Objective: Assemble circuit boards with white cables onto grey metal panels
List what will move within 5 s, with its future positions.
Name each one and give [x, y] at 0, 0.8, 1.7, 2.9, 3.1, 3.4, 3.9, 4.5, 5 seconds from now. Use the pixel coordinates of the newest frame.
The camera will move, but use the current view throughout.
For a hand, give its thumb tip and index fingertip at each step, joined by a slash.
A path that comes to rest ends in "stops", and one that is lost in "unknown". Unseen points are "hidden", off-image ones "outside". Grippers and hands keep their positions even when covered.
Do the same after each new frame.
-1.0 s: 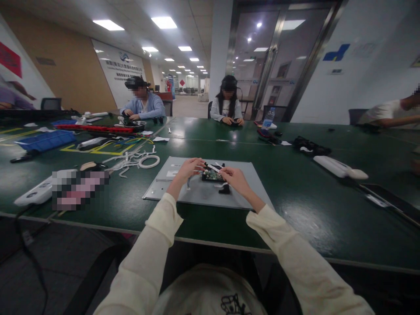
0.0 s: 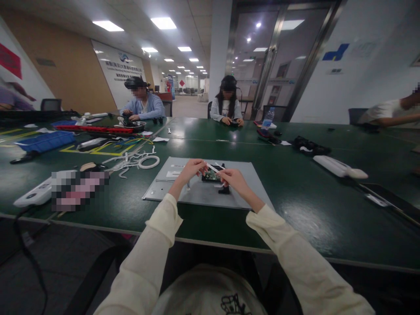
white tape strip: [213, 169] [212, 169] [201, 168] hidden hidden [194, 171] [189, 176] stops
left hand: [208, 164]/[207, 169] [206, 161]/[202, 170] [200, 163]/[195, 172] [193, 169]/[187, 170] [193, 185]/[190, 177] [186, 183]/[191, 181] [186, 182]/[189, 181] [185, 179]/[190, 171] [188, 179]/[192, 176]
right hand: [218, 175]/[216, 177] [218, 174]/[214, 166] [207, 177]/[202, 174] [207, 174]/[203, 172] [208, 170]/[203, 168] [197, 176]/[194, 173] [193, 184]/[192, 184] [193, 186]/[192, 187] [189, 196]/[191, 190]

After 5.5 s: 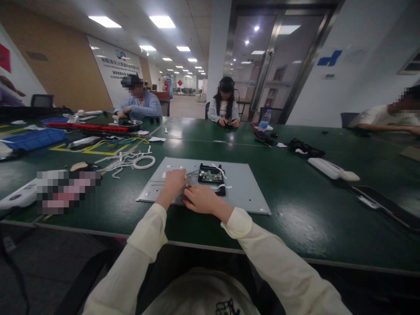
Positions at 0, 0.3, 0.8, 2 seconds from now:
grey metal panel: [204, 185] [204, 185] [211, 182] [317, 188]
white tape strip: [186, 182] [187, 183] hidden [284, 166]
left hand: [188, 179]/[185, 176] [190, 171]/[186, 169] [185, 166]/[183, 162] [188, 171]/[189, 167]
right hand: [185, 203]/[187, 197] [183, 207]/[184, 201] [189, 196]/[184, 186] [264, 166]/[267, 165]

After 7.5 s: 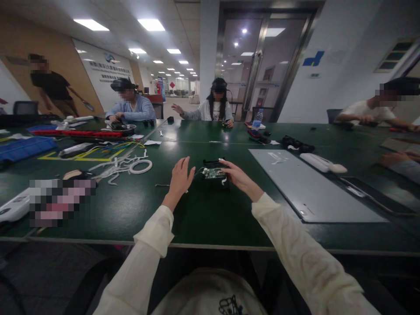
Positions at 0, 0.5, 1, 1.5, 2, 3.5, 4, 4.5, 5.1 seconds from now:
circuit board in black frame with cable: [214, 173] [206, 176] [203, 172] [200, 169] [199, 172] [200, 173] [201, 176] stops
white tape strip: [278, 162] [278, 162] [278, 162] [278, 162] [278, 162] [278, 162] [273, 157] [269, 153] [173, 184]
white tape strip: hidden [212, 164] [205, 161] [198, 157] [198, 159] [200, 162] stops
white tape strip: [224, 180] [219, 177] [214, 175] [209, 172] [208, 173] [212, 177] [212, 180] stops
left hand: [194, 169]/[191, 158] [204, 184]/[204, 173] [203, 181]/[197, 172] [201, 178]/[193, 171] [201, 180]/[193, 172] [201, 183]/[194, 174] [201, 184]/[195, 176] [201, 184]/[195, 175] [194, 181]/[196, 175]
right hand: [222, 171]/[220, 161] [213, 170]/[215, 161] [213, 166]/[212, 159] [213, 167]/[213, 164] [211, 170]/[212, 171] unknown

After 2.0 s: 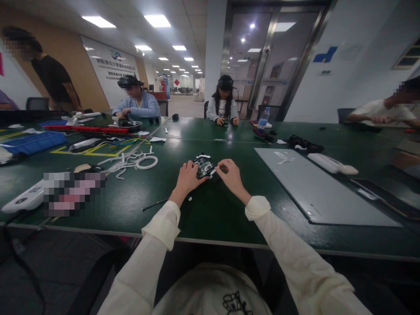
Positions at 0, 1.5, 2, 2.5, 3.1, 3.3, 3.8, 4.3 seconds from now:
white tape strip: [284, 161] [284, 161] [279, 156] [276, 152] [179, 180] [182, 178] [187, 182] [187, 181]
white tape strip: [214, 171] [217, 175] [217, 177] [217, 177] [219, 179] [220, 179] [217, 180] [217, 180]
left hand: [206, 177]/[198, 169] [206, 180]/[199, 171] [206, 181]/[200, 173] [206, 181]/[200, 172] [199, 178]/[201, 173] [196, 177]/[200, 172] [207, 181]/[200, 173] [208, 181]/[201, 172]

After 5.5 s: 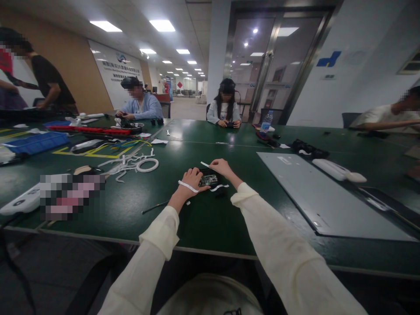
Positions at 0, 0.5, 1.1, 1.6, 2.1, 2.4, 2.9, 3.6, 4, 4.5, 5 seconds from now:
grey metal panel: [314, 188] [314, 188] [314, 188] [317, 188] [317, 189] [309, 188] [272, 185] [225, 191] [213, 190] stops
circuit board in black frame with cable: [209, 179] [211, 180] [210, 178] [209, 178] [207, 176] [207, 176] [206, 172] [215, 171] [220, 181] [216, 167] [229, 191]
white tape strip: [188, 186] [191, 187] [190, 188] [187, 186] [185, 185] [184, 184] [182, 182] [191, 178] [199, 184] [189, 173] [202, 175]
white tape strip: [207, 165] [210, 164] [213, 166] [213, 166] [211, 165] [210, 165] [210, 162] [221, 163] [228, 174] [225, 160] [242, 192]
white tape strip: [219, 186] [221, 186] [220, 185] [220, 184] [219, 182] [218, 181] [218, 177] [226, 179] [232, 191] [229, 199] [225, 208]
left hand: [209, 187]/[202, 177] [210, 187]/[205, 177] [210, 186]/[204, 175] [209, 185]/[202, 175] [207, 184]/[201, 175] [206, 183]/[200, 175] [206, 180]/[199, 172] [215, 181]/[209, 171] [221, 190]/[216, 179] [213, 178]/[213, 165] [219, 195]/[229, 185]
right hand: [210, 166]/[209, 167] [212, 167]/[212, 168] [210, 164]/[212, 163] [263, 167]/[268, 164] [265, 175]/[267, 169] [259, 178]/[260, 171] [237, 193]/[233, 183] [214, 235]/[200, 217] [212, 244]/[196, 225] [233, 188]/[222, 179] [232, 172]/[228, 168]

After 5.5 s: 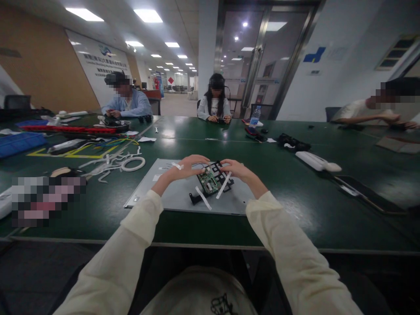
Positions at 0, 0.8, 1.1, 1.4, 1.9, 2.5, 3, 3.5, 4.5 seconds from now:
white tape strip: [177, 166] [187, 179] [188, 177] [193, 174] [203, 182] [201, 182] [199, 183] stops
white tape strip: [224, 185] [211, 189] [208, 191] [200, 193] hidden hidden hidden hidden hidden
left hand: [203, 171]/[208, 166] [205, 176]/[202, 171] [203, 176]/[203, 171] [204, 175]/[207, 169] [225, 191]/[214, 173] [222, 194]/[216, 174] stops
right hand: [219, 170]/[219, 165] [217, 181]/[217, 180] [216, 186]/[217, 182] [217, 187]/[217, 185] [231, 177]/[229, 176] [232, 175]/[230, 171] [226, 173]/[222, 168] [224, 174]/[223, 170] [229, 171]/[229, 165]

